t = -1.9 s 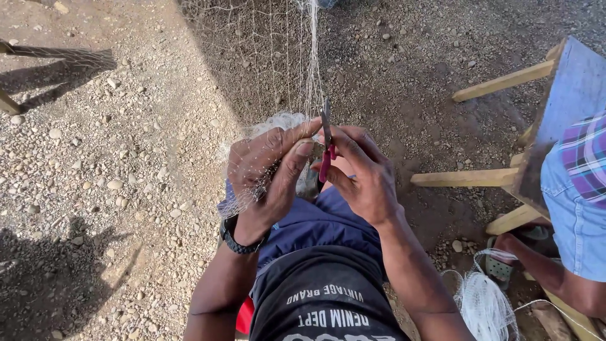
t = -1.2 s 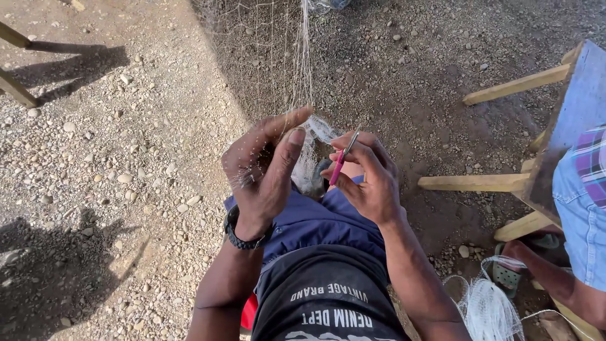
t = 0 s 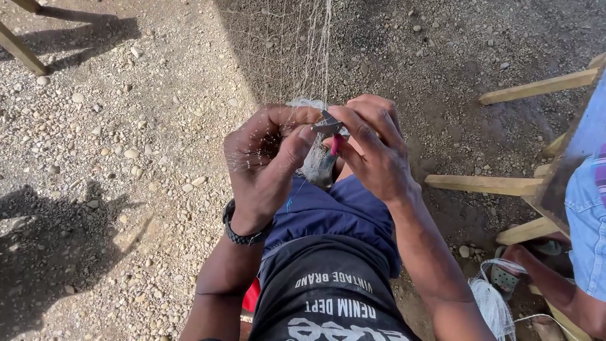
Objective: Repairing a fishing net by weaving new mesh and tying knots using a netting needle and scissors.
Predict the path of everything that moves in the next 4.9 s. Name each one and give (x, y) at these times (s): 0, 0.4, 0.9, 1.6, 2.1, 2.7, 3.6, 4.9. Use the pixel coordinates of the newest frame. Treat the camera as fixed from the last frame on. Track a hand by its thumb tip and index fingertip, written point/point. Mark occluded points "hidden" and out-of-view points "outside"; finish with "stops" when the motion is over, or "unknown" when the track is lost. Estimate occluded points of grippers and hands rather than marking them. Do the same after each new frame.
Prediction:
pink-handled scissors: (333, 133) (334, 131) (332, 129) (309, 228) stops
blue netting needle: hidden hidden hidden hidden (278, 169) (367, 169) (470, 174) (366, 107)
translucent white fishing net: (294, 106) (294, 107) (294, 108) (248, 71) (244, 69) (226, 66) (277, 86) (304, 88)
left hand: (316, 124)/(314, 112) (315, 127)/(314, 114) (312, 127)/(310, 114) (267, 81)/(268, 76) (256, 83)/(263, 82) (237, 78)/(248, 76) (292, 106)/(297, 104) (297, 93)/(302, 88)
right hand: (325, 136)/(332, 108) (327, 132)/(333, 109) (328, 129)/(333, 111) (320, 234)/(312, 221) (285, 184)/(283, 152) (359, 166)/(342, 163) (518, 163)/(516, 160) (352, 84)/(344, 94)

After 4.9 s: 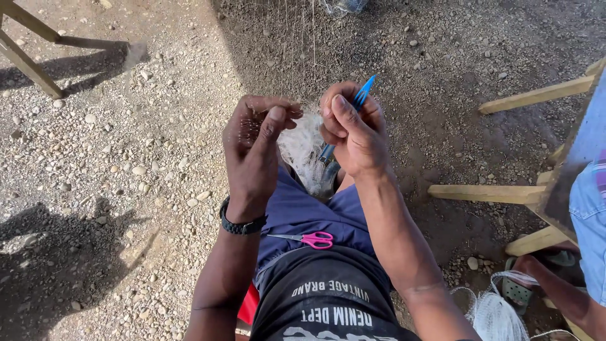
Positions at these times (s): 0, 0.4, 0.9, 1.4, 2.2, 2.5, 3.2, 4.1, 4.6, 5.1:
blue netting needle: (348, 117) (341, 107) (329, 102) (318, 102) (317, 107) (318, 96) (339, 111) (322, 117) (330, 119) (322, 123)
translucent white fishing net: (289, 102) (283, 89) (281, 110) (266, 110) (274, 91) (271, 87) (238, 78) (268, 93) (279, 88) (272, 84)
left hand: (281, 107)/(286, 102) (260, 90)/(272, 85) (256, 127)/(266, 134) (216, 96)/(227, 107) (251, 110)/(256, 61) (225, 64)/(238, 47) (238, 82)/(248, 71) (271, 100)/(279, 89) (259, 74)/(274, 66) (270, 78)/(273, 58)
right hand: (334, 97)/(328, 107) (330, 87)/(324, 93) (320, 78)/(317, 80) (314, 73)/(308, 79) (308, 91)/(305, 94) (303, 85)/(298, 85) (320, 97)/(315, 98) (305, 91)/(296, 92) (311, 100)/(305, 102) (301, 109)/(296, 108)

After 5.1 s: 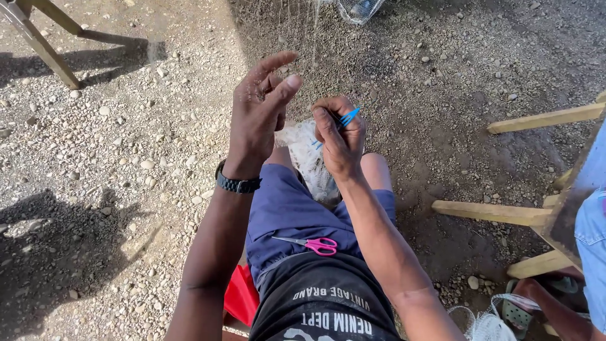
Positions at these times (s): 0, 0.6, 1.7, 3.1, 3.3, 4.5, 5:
blue netting needle: (338, 128) (325, 123) (364, 140) (369, 142) (369, 143) (303, 77) (290, 84)
translucent white fishing net: (294, 87) (282, 75) (265, 76) (263, 74) (260, 71) (282, 80) (283, 78)
left hand: (293, 81)/(296, 62) (268, 57)/(284, 49) (267, 75)/(273, 77) (263, 74)/(271, 73) (256, 71)/(266, 68) (278, 88)/(288, 81) (282, 88)/(290, 80)
right hand: (319, 113)/(313, 112) (300, 115)/(297, 116) (368, 127)/(363, 128) (370, 126)/(362, 128) (369, 128)/(363, 129) (337, 76)/(328, 73) (327, 86)/(321, 82)

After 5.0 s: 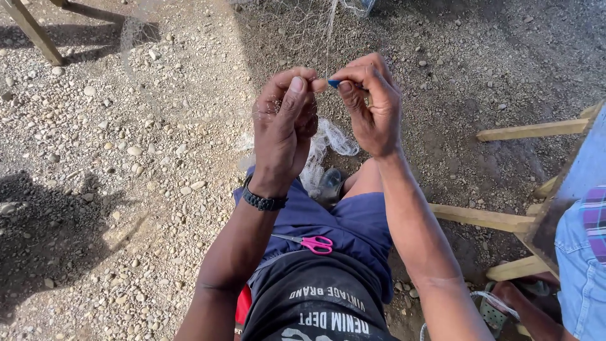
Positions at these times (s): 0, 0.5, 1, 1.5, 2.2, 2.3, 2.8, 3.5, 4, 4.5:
pink-handled scissors: (306, 242) (306, 242) (307, 244) (316, 248) (409, 116) (406, 102) (409, 82) (450, 118) (414, 109) (416, 96)
blue netting needle: (336, 83) (330, 152) (330, 170) (330, 170) (330, 170) (330, 170) (330, 170) (330, 170) (330, 170) hidden
translucent white fishing net: (303, 74) (303, 71) (320, 68) (355, 66) (354, 55) (354, 50) (340, 38) (330, 74) (315, 15) outside
left hand: (301, 84)/(310, 76) (305, 85)/(310, 69) (321, 81)/(327, 66) (356, 74)/(361, 64) (364, 66)/(361, 57) (363, 64)/(361, 56) (349, 47)/(347, 39) (386, 18)/(374, 34) outside outside
right hand: (343, 85)/(336, 80) (328, 155)/(325, 151) (315, 244)/(305, 239) (325, 252)/(322, 248) (387, 146)/(395, 113) (389, 132)/(394, 100) (391, 118)/(404, 87) (415, 141)/(428, 119) (389, 141)/(402, 116) (390, 136)/(405, 108)

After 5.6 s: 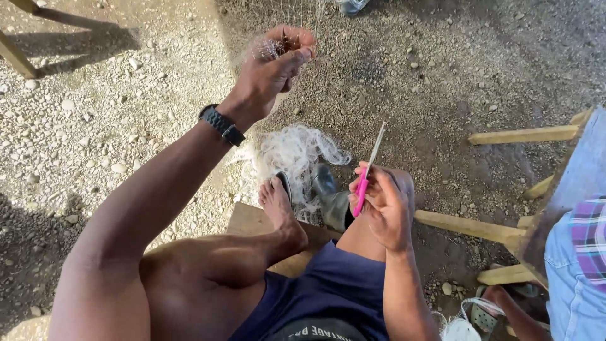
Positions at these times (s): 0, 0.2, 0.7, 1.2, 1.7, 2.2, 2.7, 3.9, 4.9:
pink-handled scissors: (367, 172) (367, 176) (355, 180) (338, 189) (326, 194) (371, 138) (419, 120) (273, 230) (354, 114)
translucent white fishing net: (286, 40) (280, 37) (275, 37) (268, 35) (271, 42) (268, 31) (270, 35) (314, 20) (292, 39)
left hand: (304, 49)/(309, 46) (300, 47)/(300, 40) (295, 47)/(294, 43) (288, 47)/(288, 42) (290, 54)/(292, 49) (289, 40)/(288, 32) (309, 27)/(306, 37) outside (305, 54)/(305, 38)
right hand: (352, 199)/(363, 166) (347, 199)/(359, 168) (339, 205)/(349, 173) (324, 212)/(331, 180) (317, 218)/(319, 188) (355, 150)/(360, 131) (421, 126)/(414, 112) (280, 236)/(280, 218) (340, 125)/(352, 96)

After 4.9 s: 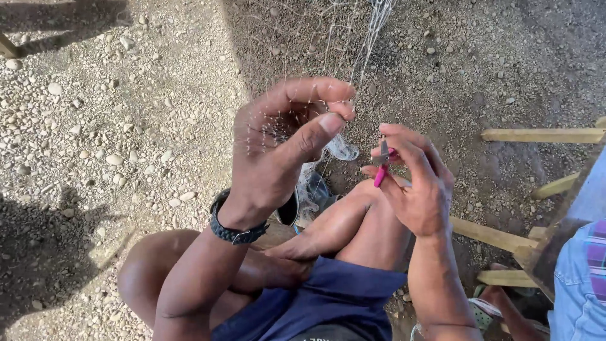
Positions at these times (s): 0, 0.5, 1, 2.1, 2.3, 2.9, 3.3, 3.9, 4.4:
pink-handled scissors: (383, 159) (361, 137) (362, 140) (363, 144) (363, 143) (359, 167) (353, 156) (350, 151) (346, 147)
translucent white fishing net: (322, 95) (304, 86) (296, 89) (298, 103) (298, 105) (303, 112) (304, 112) (293, 119) (279, 123)
left hand: (339, 117)/(340, 94) (317, 109)/(318, 89) (312, 114)/(312, 91) (313, 127)/(314, 106) (314, 129)/(316, 108) (320, 135)/(325, 118) (321, 138)/(322, 118) (306, 143)/(310, 125) (292, 147)/(298, 125)
right hand: (365, 166)/(384, 139) (354, 147)/(370, 115) (357, 148)/(371, 117) (357, 153)/(370, 120) (359, 149)/(371, 117) (352, 188)/(344, 151) (344, 178)/(343, 138) (347, 165)/(347, 125) (346, 154)/(344, 121)

